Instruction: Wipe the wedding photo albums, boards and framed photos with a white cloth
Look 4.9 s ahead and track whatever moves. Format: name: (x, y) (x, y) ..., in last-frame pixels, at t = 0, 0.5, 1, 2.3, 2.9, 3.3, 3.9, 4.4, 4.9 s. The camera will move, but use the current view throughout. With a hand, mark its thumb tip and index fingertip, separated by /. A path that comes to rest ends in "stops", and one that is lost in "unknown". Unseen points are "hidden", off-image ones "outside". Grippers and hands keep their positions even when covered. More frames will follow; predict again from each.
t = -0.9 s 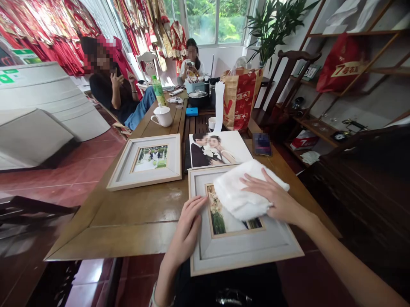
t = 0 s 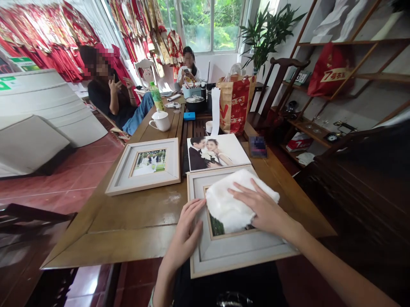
white cloth: (238, 200) (208, 184) (261, 192) (232, 200) (239, 224) (235, 227) (234, 208) (234, 204) (245, 196)
left hand: (202, 220)/(208, 201) (200, 221)/(207, 204) (199, 218)/(208, 202) (196, 217)/(202, 198) (196, 217)/(202, 197) stops
right hand: (253, 216)/(226, 198) (222, 195)/(195, 191) (274, 211)/(243, 191) (246, 221)/(216, 199) (258, 245)/(222, 222) (252, 249)/(216, 223) (243, 229)/(214, 206) (249, 228)/(217, 203) (261, 208)/(235, 196)

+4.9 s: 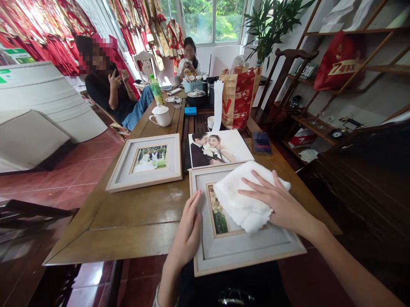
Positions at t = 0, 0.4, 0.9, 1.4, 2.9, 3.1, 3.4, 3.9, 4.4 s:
white cloth: (249, 194) (254, 226) (243, 225) (227, 197) (296, 212) (294, 212) (291, 214) (276, 209) (278, 214)
white framed photo of couple under golden arch: (236, 209) (236, 209) (236, 210) (236, 210) (234, 209) (229, 217) (224, 222) (163, 227) (141, 174)
left hand: (199, 214)/(203, 193) (200, 214)/(204, 193) (198, 208)/(191, 187) (198, 209)/(197, 188) (199, 213)/(185, 192) (193, 219)/(177, 203) (183, 227)/(165, 213) (116, 244)/(103, 227) (103, 181)/(99, 171)
right hand: (265, 207)/(239, 194) (268, 237)/(242, 226) (262, 242)/(229, 229) (246, 218)/(219, 201) (304, 217)/(291, 218) (301, 221)/(291, 223) (293, 219)/(285, 222) (251, 220)/(236, 195) (187, 183)/(189, 173)

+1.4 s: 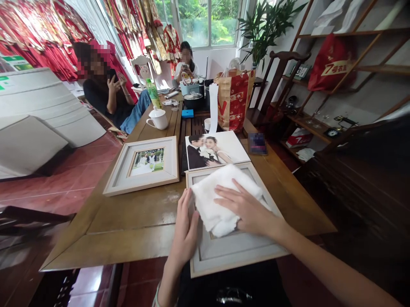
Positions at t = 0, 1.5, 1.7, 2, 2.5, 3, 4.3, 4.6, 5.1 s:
white cloth: (224, 198) (293, 210) (291, 211) (288, 213) (272, 209) (274, 213) stops
white framed photo of couple under golden arch: (231, 211) (230, 209) (226, 218) (221, 222) (161, 229) (139, 177) (144, 158) stops
left hand: (195, 210)/(193, 190) (196, 214)/(182, 194) (190, 220)/(175, 205) (180, 229)/(163, 215) (113, 247)/(101, 231) (100, 185)/(97, 175) (125, 156)/(123, 152) (133, 151)/(135, 141) (197, 154)/(193, 150)
right hand: (243, 218)/(215, 202) (299, 216)/(287, 216) (296, 220)/(287, 221) (289, 218)/(281, 221) (246, 219)/(232, 196) (184, 184)/(185, 174) (167, 164)/(170, 159) (207, 148)/(209, 144) (238, 154)/(240, 149)

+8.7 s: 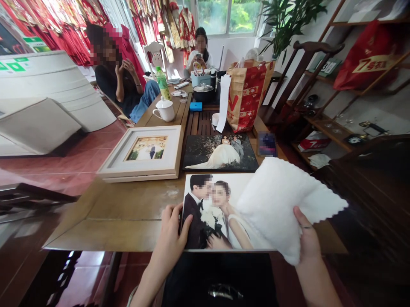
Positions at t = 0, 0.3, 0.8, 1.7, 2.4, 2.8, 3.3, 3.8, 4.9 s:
white cloth: (285, 206) (285, 205) (286, 206) hidden (252, 242) (247, 187) (255, 217) (257, 219) (258, 245)
left hand: (189, 214)/(187, 206) (189, 215)/(186, 200) (195, 211)/(200, 200) (203, 213)/(202, 189) (202, 209)/(203, 188) (201, 209)/(202, 188) unknown

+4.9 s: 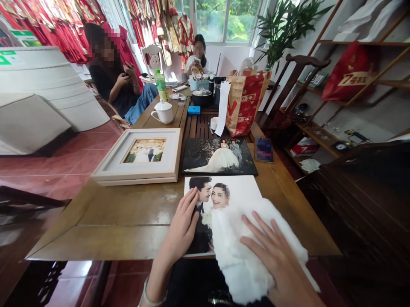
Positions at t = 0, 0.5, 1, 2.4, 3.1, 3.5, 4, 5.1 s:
white cloth: (258, 249) (238, 194) (239, 220) (225, 222) (240, 209) (258, 198) (262, 249) (248, 197)
right hand: (259, 269)/(239, 246) (246, 213)/(225, 195) (246, 235)/(227, 223) (229, 250)/(207, 234) (243, 232)/(225, 217) (256, 214)/(240, 195) (256, 271)/(241, 250) (236, 215)/(227, 188)

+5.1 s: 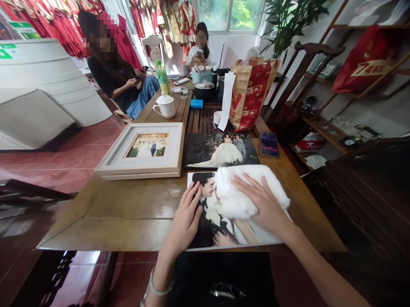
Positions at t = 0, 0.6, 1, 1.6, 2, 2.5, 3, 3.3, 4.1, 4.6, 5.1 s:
white cloth: (251, 192) (255, 231) (240, 186) (236, 195) (246, 232) (232, 185) (244, 241) (230, 191) (229, 207) (242, 211) (250, 237)
left hand: (201, 205)/(205, 186) (201, 205)/(205, 185) (201, 205)/(204, 185) (201, 205)/(206, 186) (200, 205)/(204, 185) (201, 205)/(205, 186) (200, 205)/(205, 186) (198, 206)/(203, 185) (195, 205)/(195, 184) (199, 205)/(201, 185) (199, 205)/(203, 186)
right hand: (239, 210)/(230, 183) (253, 254)/(227, 221) (242, 208)/(220, 182) (239, 216)/(214, 187) (252, 258)/(217, 221) (236, 207)/(213, 181) (257, 274)/(215, 230) (235, 215)/(209, 188) (225, 228)/(203, 199) (247, 237)/(217, 205) (262, 264)/(223, 231)

